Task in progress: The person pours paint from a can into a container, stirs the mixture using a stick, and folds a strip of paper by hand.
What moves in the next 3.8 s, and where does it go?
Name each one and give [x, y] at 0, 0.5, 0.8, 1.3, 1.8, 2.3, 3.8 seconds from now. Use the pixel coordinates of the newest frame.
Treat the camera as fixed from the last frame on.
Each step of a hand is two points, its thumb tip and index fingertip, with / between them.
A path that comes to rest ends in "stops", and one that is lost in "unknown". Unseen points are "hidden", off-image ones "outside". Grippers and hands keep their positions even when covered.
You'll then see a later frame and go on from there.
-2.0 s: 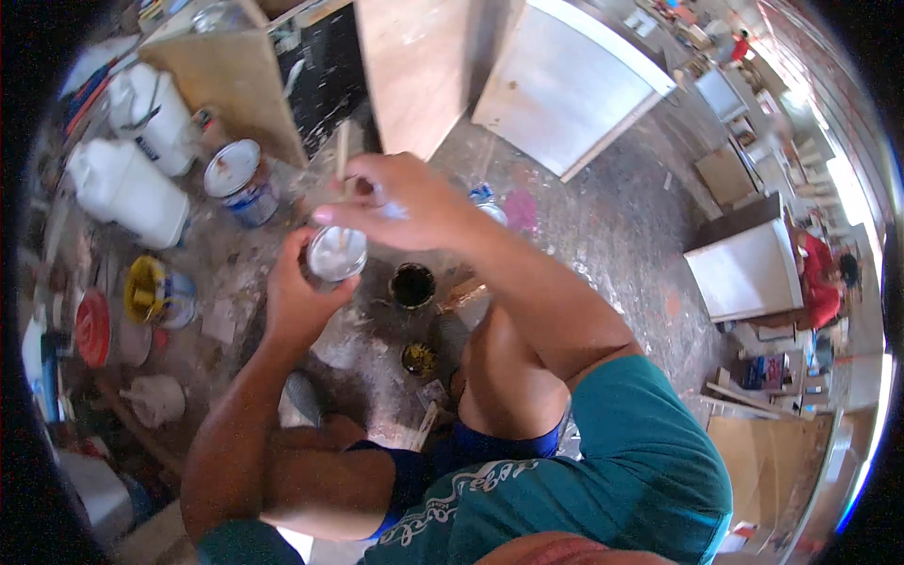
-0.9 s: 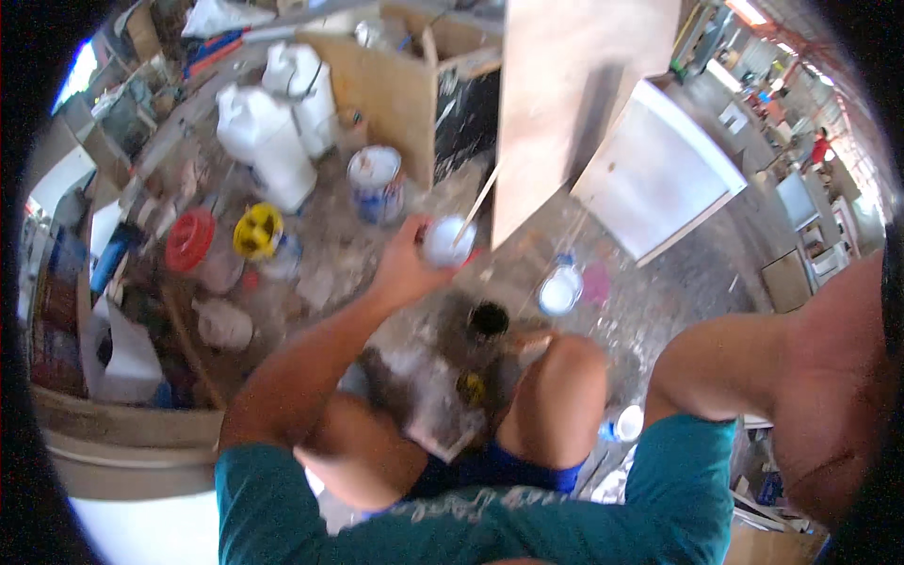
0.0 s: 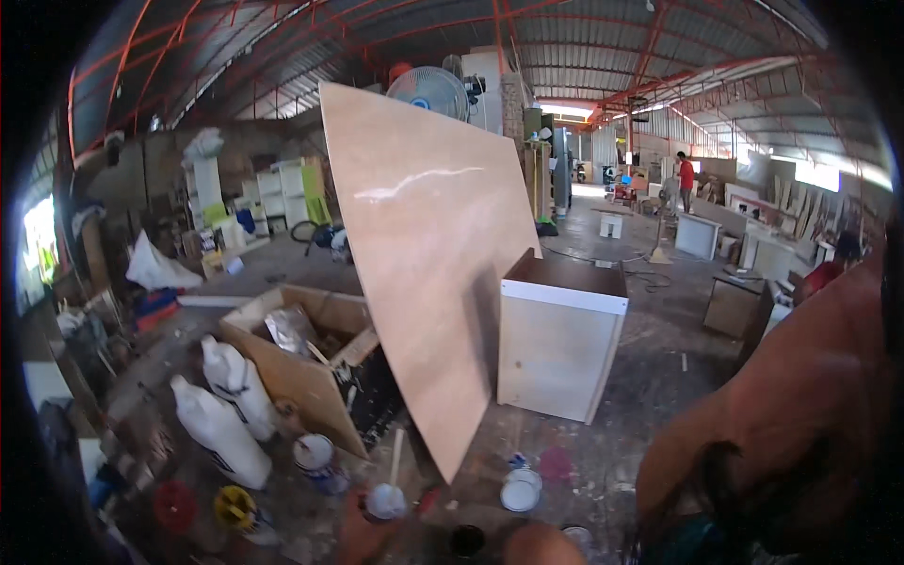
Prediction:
small clear plastic cup of white paint: [384, 503] [381, 500] [379, 500] [394, 495] [408, 517] [389, 510] [366, 512]
wooden stir stick: [395, 459] [389, 456] [386, 458] [403, 466] [407, 477] [387, 482] [373, 488]
left hand: [403, 518]/[368, 492] [395, 512]/[366, 487] [397, 519]/[370, 495] [410, 513]/[379, 487] [418, 536]/[391, 507] [398, 527]/[370, 501] [375, 529]/[349, 504]
right hand: [794, 273]/[796, 264] [798, 294]/[803, 280] [809, 333]/[818, 306] [468, 415]/[468, 396] [404, 473]/[408, 474] [386, 478]/[392, 481] [371, 486]/[371, 492]

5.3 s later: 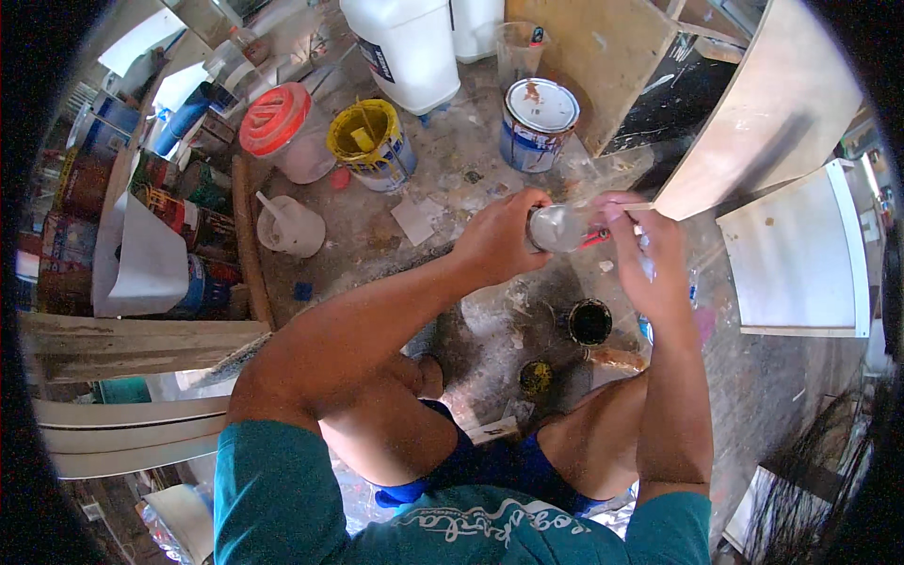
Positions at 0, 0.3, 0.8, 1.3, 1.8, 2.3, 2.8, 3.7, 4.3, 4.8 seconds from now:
small clear plastic cup of white paint: [555, 229] [562, 228] [568, 232] [565, 230] [565, 230] [569, 230] [575, 231] [558, 226] [484, 188] [482, 191]
wooden stir stick: [607, 209] [614, 209] [611, 218] [605, 224] [603, 223] [606, 214] [612, 213] [596, 220] [535, 205] [539, 190]
left hand: [546, 256]/[544, 203] [547, 257]/[545, 203] [548, 256]/[547, 204] [546, 255]/[546, 204] [544, 257]/[544, 204] [544, 255]/[544, 202] [545, 253]/[547, 201] [544, 252]/[542, 200] [481, 210]/[471, 167] [387, 217]/[404, 197]
right hand: [616, 205]/[609, 209] [620, 204]/[612, 211] [609, 214]/[605, 221] [597, 217]/[585, 228] [606, 208]/[590, 220] [615, 204]/[603, 212] [614, 206]/[607, 215] [590, 216]/[582, 220] [541, 210]/[532, 197] [553, 198]/[539, 187]

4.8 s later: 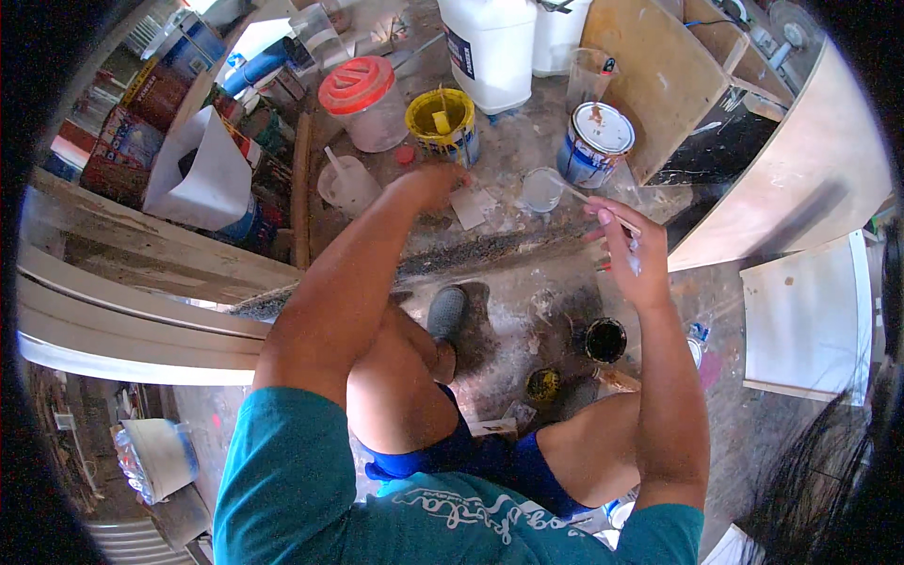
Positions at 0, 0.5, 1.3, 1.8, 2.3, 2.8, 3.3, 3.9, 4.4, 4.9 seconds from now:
wooden stir stick: [593, 202] [603, 202] [614, 206] [618, 205] [631, 201] [636, 192] [637, 190] [616, 194] [591, 212] hidden
white paper strip: [466, 209] [469, 215] [590, 87] [542, 102] [528, 133] [542, 137] [545, 142] [560, 103] [711, 143] [769, 223]
left hand: [442, 203]/[461, 187] [441, 210]/[447, 195] [547, 128]/[530, 98] [512, 119]/[506, 95] [500, 135]/[501, 116] [512, 138]/[514, 121] [515, 140]/[517, 123] [522, 114]/[521, 95] [578, 164]/[569, 117] [618, 215]/[622, 160]
right hand: [604, 211]/[594, 200] [615, 208]/[603, 196] [624, 209]/[610, 199] [642, 210]/[624, 204] [660, 210]/[639, 201] [667, 209]/[647, 194] [667, 210]/[650, 190] [637, 204]/[622, 192] [584, 214]/[578, 208] [577, 225]/[583, 198]

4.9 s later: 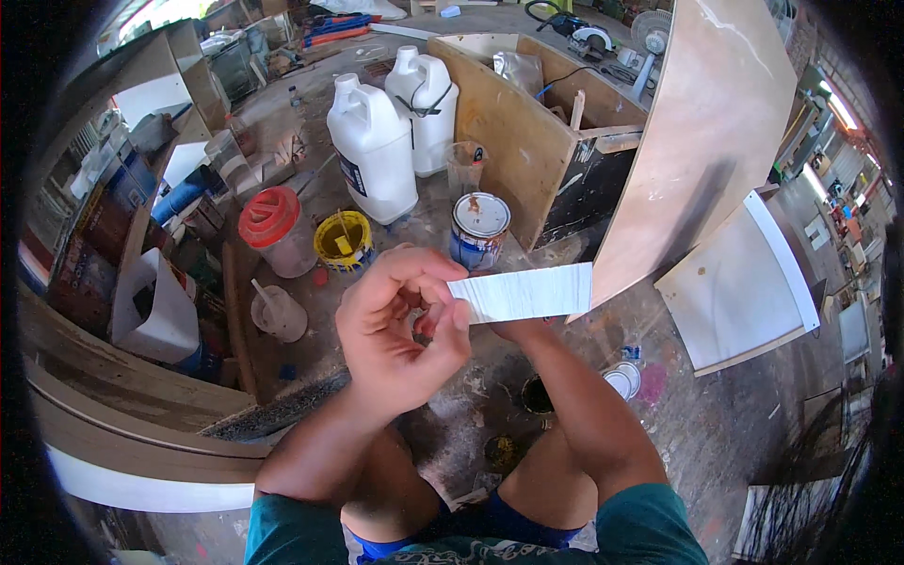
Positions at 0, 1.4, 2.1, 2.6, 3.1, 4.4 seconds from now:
white paper strip: [520, 294] [581, 347] [573, 356] [574, 361] [574, 359] [553, 332]
left hand: [465, 305]/[451, 269] [535, 367]/[527, 341] [534, 374]/[539, 326] [536, 377]/[545, 333] unknown
right hand: [474, 304]/[473, 279] [607, 381]/[583, 334] [599, 379]/[545, 340] [605, 380]/[546, 337] [602, 376]/[543, 330] [554, 377]/[553, 276]

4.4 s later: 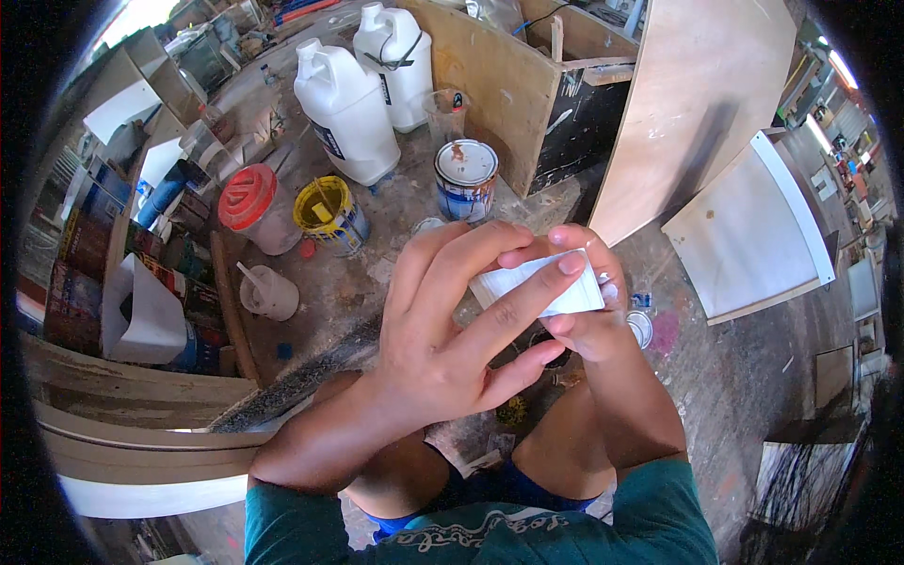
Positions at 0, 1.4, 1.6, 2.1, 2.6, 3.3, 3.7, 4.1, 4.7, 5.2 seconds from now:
white paper strip: [548, 287] [731, 309] [737, 311] [725, 303] [733, 288] [593, 188] [586, 183] [584, 189] [552, 188] [490, 221]
left hand: [555, 346]/[561, 262] [530, 340]/[528, 259] [522, 317]/[519, 233] [495, 286]/[498, 211] [499, 279]/[491, 208] [496, 205]/[467, 189] [503, 194]/[480, 186] [492, 185]/[470, 183] [481, 185]/[469, 173] [427, 184]/[428, 169]
right hand: [553, 340]/[544, 220] [703, 329]/[675, 286] [706, 327]/[678, 277] [695, 330]/[668, 278] [714, 317]/[690, 270] [628, 193]/[598, 172] [621, 186]/[592, 168] [619, 192]/[591, 173] [577, 188]/[560, 179] [493, 211]/[487, 211]

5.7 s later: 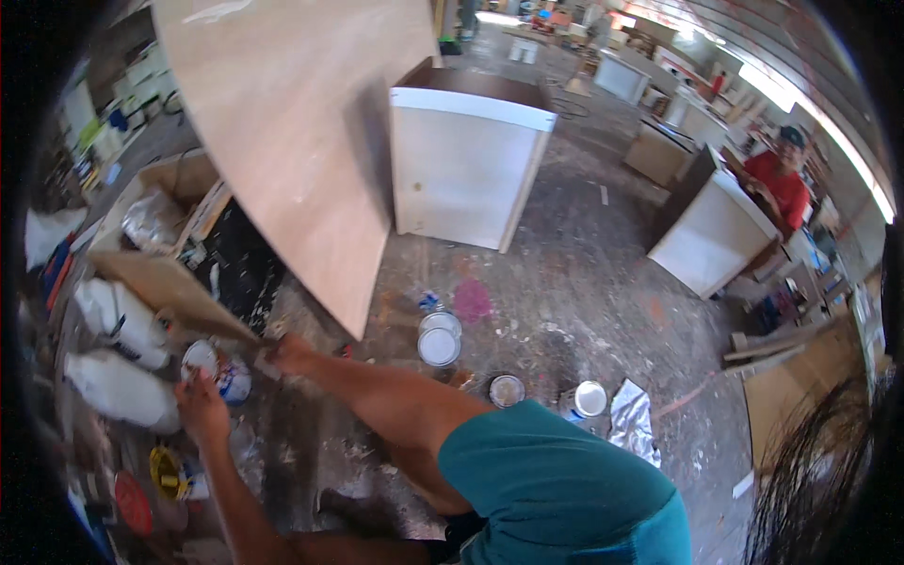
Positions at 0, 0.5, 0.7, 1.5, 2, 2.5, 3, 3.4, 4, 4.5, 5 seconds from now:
left hand: [207, 380]/[197, 373] [220, 360]/[213, 360] [217, 366]/[208, 366] [224, 364]/[207, 369] [152, 381]/[121, 342] [127, 385]/[97, 339] [126, 395]/[96, 348] [146, 379]/[124, 343] [163, 415]/[140, 386] [263, 442]/[226, 419] [279, 441]/[254, 418]
right hand: [264, 360]/[274, 359] [294, 367]/[284, 345] [290, 366]/[276, 344] [299, 339]/[284, 318] [289, 336]/[279, 312] [307, 324]/[301, 294] [285, 332]/[287, 273] [294, 328]/[297, 270] [327, 318]/[336, 252] [316, 314]/[311, 248] [316, 310]/[307, 249]

